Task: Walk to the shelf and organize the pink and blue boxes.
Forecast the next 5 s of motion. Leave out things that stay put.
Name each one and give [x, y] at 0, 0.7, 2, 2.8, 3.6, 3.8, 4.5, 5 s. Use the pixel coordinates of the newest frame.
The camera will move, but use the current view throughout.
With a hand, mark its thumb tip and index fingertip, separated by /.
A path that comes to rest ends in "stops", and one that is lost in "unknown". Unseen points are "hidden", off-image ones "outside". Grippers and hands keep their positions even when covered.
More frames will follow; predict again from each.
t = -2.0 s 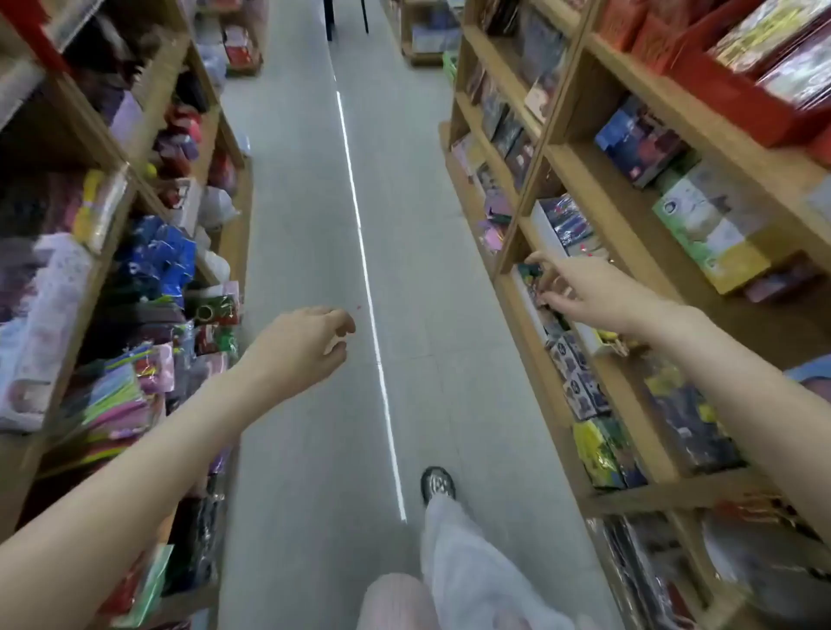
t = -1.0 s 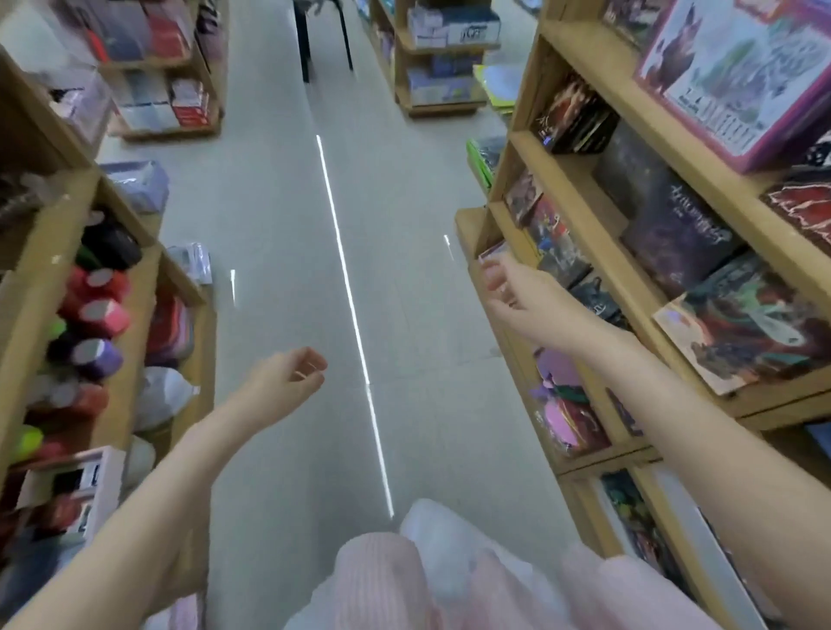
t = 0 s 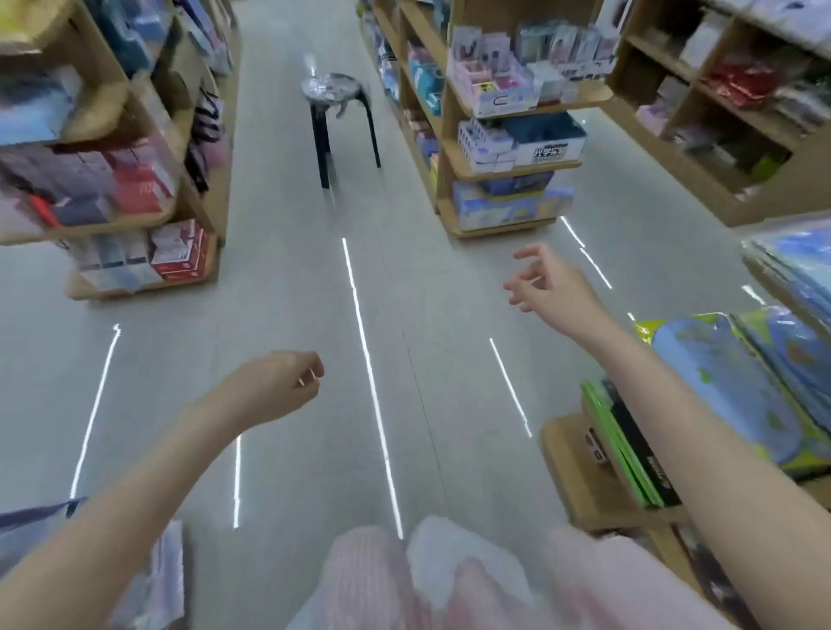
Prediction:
left hand: [318, 372]/[325, 366] [329, 81]/[334, 86] outside outside outside outside outside outside
right hand: [512, 284]/[509, 261] [393, 41]/[392, 31] outside outside outside outside outside outside

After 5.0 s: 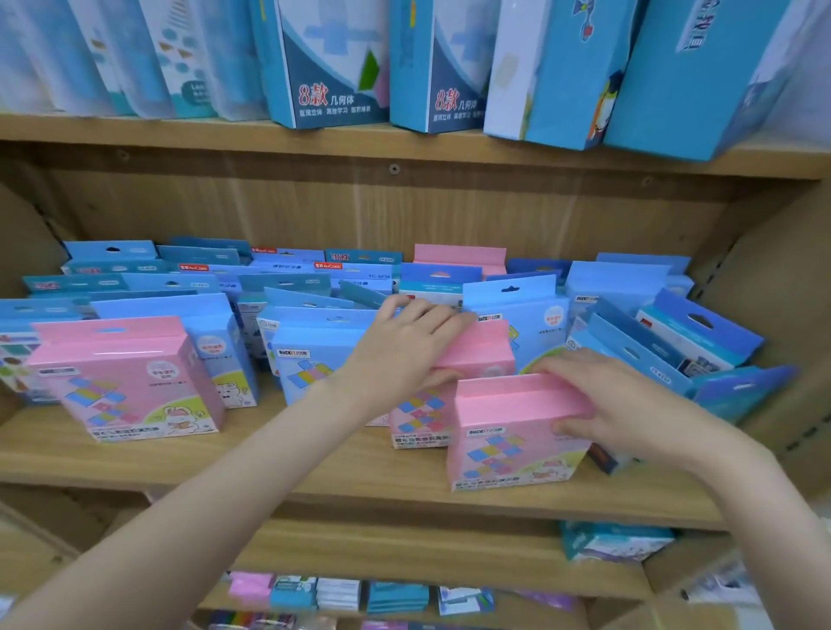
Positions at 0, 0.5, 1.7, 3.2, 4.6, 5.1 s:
pink cube-net box: [517, 435] [453, 416] [478, 366] stops
pink cube-net box: [448, 377] [421, 342] [472, 334] stops
pink cube-net box: [127, 381] [127, 381] [150, 386] [58, 409] [148, 382] [196, 397]
blue cube-net box: [208, 340] [208, 340] [208, 340] [257, 405] [317, 390] [317, 390]
blue cube-net box: [318, 357] [318, 357] [291, 374] [321, 327] stops
light blue 18-shapes box: [23, 348] [23, 348] [23, 348] [23, 348] [142, 375] [115, 375]
left hand: [458, 376]/[459, 321] [325, 379]/[331, 325] [126, 379]/[108, 326] outside/[18, 356] outside/[25, 296] [66, 316]/[96, 289]
right hand: [540, 418]/[514, 365] [456, 405]/[432, 311] [292, 351]/[255, 295] [220, 411]/[265, 313] [106, 366]/[88, 313] [134, 390]/[150, 331]

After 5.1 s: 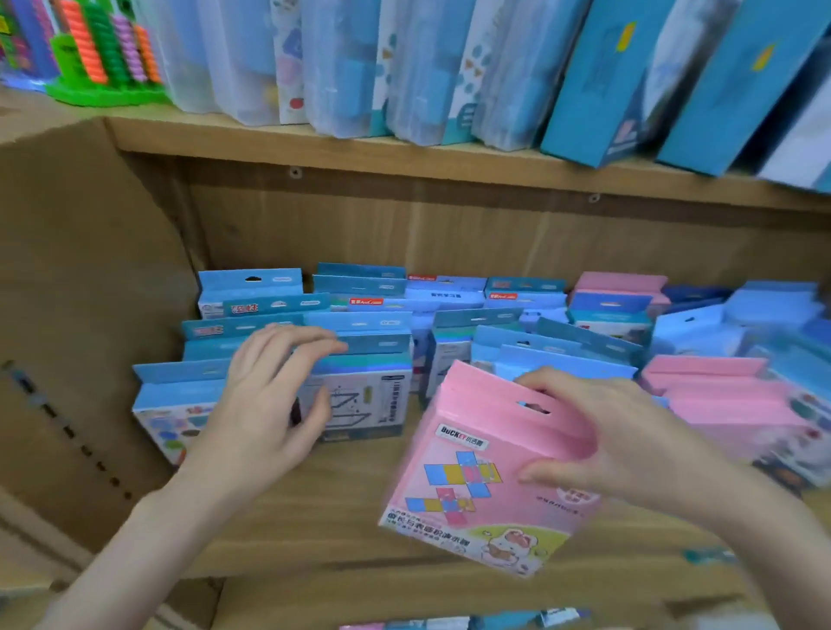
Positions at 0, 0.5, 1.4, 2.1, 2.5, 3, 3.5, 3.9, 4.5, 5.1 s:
pink cube-net box: [493, 470] [746, 494] [701, 466] stops
pink cube-net box: [619, 286] [619, 286] [619, 286] [619, 286] [619, 286] [619, 286] [614, 328] [620, 299] [646, 333] [659, 336]
blue and teal Deli math box: [610, 316] [610, 316] [610, 316] [610, 328] [596, 327] [547, 318] [535, 310] [526, 302] stops
blue cube-net box: [695, 334] [695, 334] [695, 334] [717, 339] [746, 338] [766, 335] stops
left hand: [329, 383]/[342, 345] [542, 409]/[553, 374] [656, 332]/[636, 306] [585, 295]/[589, 288] [571, 286]/[576, 287] [520, 282]/[526, 282] [517, 278]/[517, 276] [680, 360]/[670, 318] [639, 375]/[598, 348] [532, 342]/[530, 337]
right hand: [505, 482]/[503, 410] [780, 504]/[760, 436] [691, 322]/[673, 296] [722, 303]/[698, 303] [708, 300]/[684, 290] [663, 322]/[650, 314] [635, 291]/[622, 292] [649, 260]/[635, 259] [669, 314]/[663, 319] [619, 397]/[609, 381]

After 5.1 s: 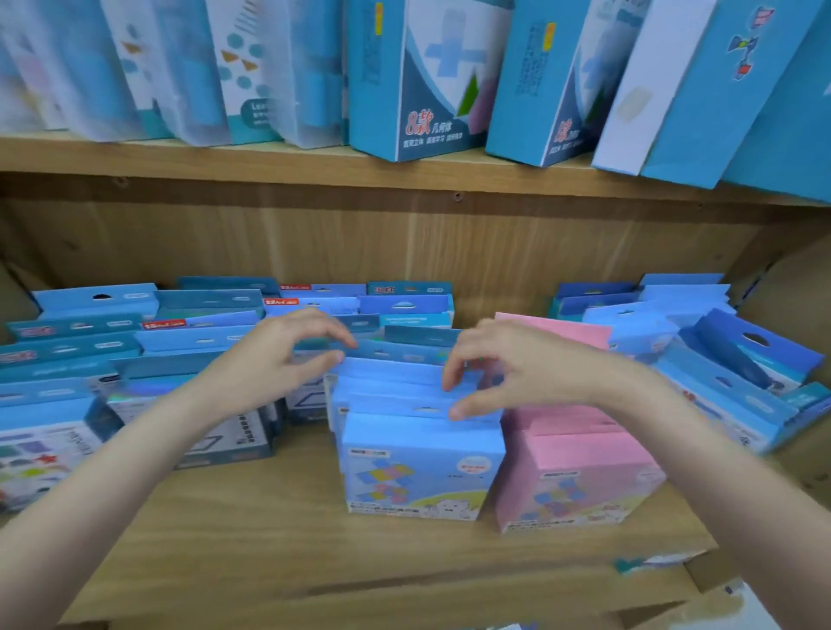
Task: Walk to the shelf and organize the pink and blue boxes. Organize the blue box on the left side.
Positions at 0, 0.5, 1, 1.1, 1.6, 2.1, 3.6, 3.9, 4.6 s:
blue cube-net box: [422, 461] [396, 475] [290, 472] [275, 459] [277, 459] [307, 464] [321, 454] stops
blue cube-net box: [396, 387] [374, 400] [256, 403] [242, 389] [224, 389] [206, 393] [140, 377] stops
light blue 18-shapes box: [45, 448] [45, 448] [65, 444] [64, 443] [62, 444] [44, 497] [28, 495] [24, 496] [10, 489]
teal geometry boxes: [71, 351] [71, 351] [71, 351] [71, 351] [71, 351] [71, 351] [68, 390] [50, 384] outside
left hand: [350, 353]/[364, 347] [260, 390]/[285, 368] [11, 423]/[37, 393] [3, 428]/[25, 394] outside outside outside outside outside
right hand: [444, 408]/[445, 390] [411, 427]/[402, 420] [290, 411]/[306, 402] [279, 401]/[287, 393] [264, 462]/[262, 389] [219, 457]/[250, 389] [72, 400]/[75, 328] [49, 384]/[45, 307] outside

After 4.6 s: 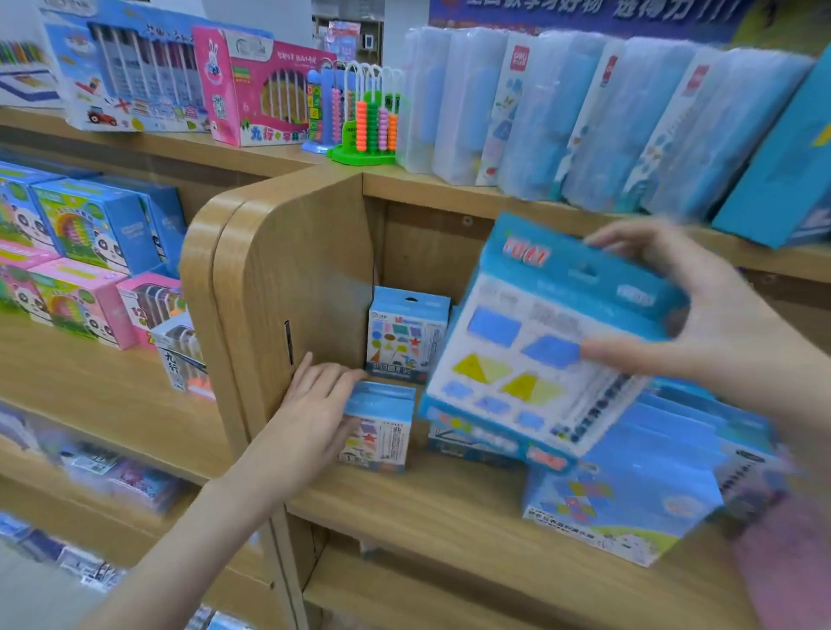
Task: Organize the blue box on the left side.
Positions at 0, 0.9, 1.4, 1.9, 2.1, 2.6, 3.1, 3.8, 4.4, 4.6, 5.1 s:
light blue 18-shapes box: [370, 426] [376, 415] [340, 387] [340, 387] [340, 387] [376, 404] [375, 413] [370, 414] [368, 414] [358, 413] [350, 433]
teal geometry boxes: [539, 351] [478, 463] stops
light blue 18-shapes box: [492, 353] [492, 353] [491, 355] [492, 343] [486, 326] [473, 306] [388, 345] stops
left hand: [347, 427]/[362, 378] [374, 427]/[381, 356] [448, 434]/[449, 393] [452, 428]/[448, 399] [450, 423]/[447, 399] [391, 389]/[395, 357] [358, 430]/[369, 383] [351, 424]/[364, 359] [331, 426]/[347, 374] [312, 483]/[331, 432] [337, 467]/[331, 403]
right hand: [590, 357]/[580, 252] [484, 382]/[495, 347] [494, 353]/[494, 344] [509, 327]/[511, 326] [513, 295]/[512, 294] [509, 272]/[509, 269] [411, 311]/[407, 310] [606, 463]/[601, 404] [420, 404]/[415, 358] [386, 411]/[380, 367] [367, 394]/[378, 355]

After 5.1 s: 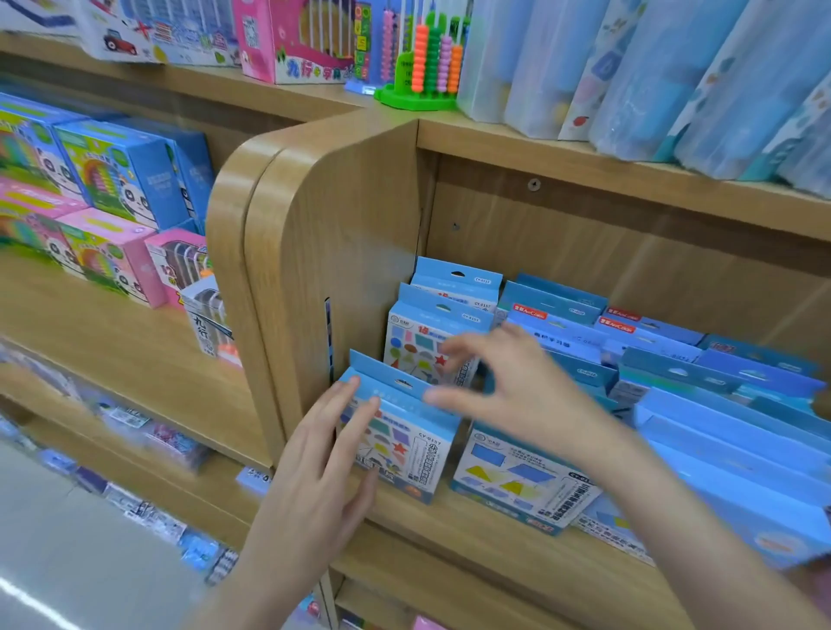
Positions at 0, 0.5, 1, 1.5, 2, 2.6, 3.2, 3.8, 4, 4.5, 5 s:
light blue 18-shapes box: [396, 431] [407, 436] [422, 429] [424, 421] [391, 394] [391, 394] [391, 394] [391, 394] [391, 394] [391, 394] [422, 422]
teal geometry boxes: [526, 474] [526, 474] [526, 474] [526, 474] [526, 474] [533, 475] [533, 465] [537, 463] [538, 464] [540, 450] [541, 446]
light blue 18-shapes box: [432, 338] [423, 356] [437, 367] [438, 371] [402, 354] [402, 354] [402, 354] [402, 354] [402, 354] [402, 354] [441, 389]
light blue 18-shapes box: [454, 284] [454, 284] [454, 307] [437, 324] [445, 320] stops
blue area-learning kit box: [556, 333] [556, 333] [556, 333] [556, 333] [556, 333] [555, 352] [538, 350] [609, 291] [622, 292] [606, 278] [477, 258]
left hand: [377, 463]/[373, 392] [413, 447]/[399, 367] [442, 398]/[431, 348] [437, 377]/[431, 349] [493, 399]/[490, 375] [549, 453]/[504, 419] [547, 448]/[504, 412] [545, 449]/[507, 419] [537, 441]/[509, 419] [535, 429]/[513, 391] [452, 401]/[423, 352]
right hand: [417, 388]/[427, 340] [452, 334]/[466, 348] [479, 283]/[469, 263] [461, 304]/[454, 305] [590, 372]/[583, 372] [574, 324]/[575, 322] [556, 365]/[565, 337] [642, 287]/[658, 262] [650, 293]/[668, 262] [637, 293]/[660, 261] [492, 267]/[511, 243]

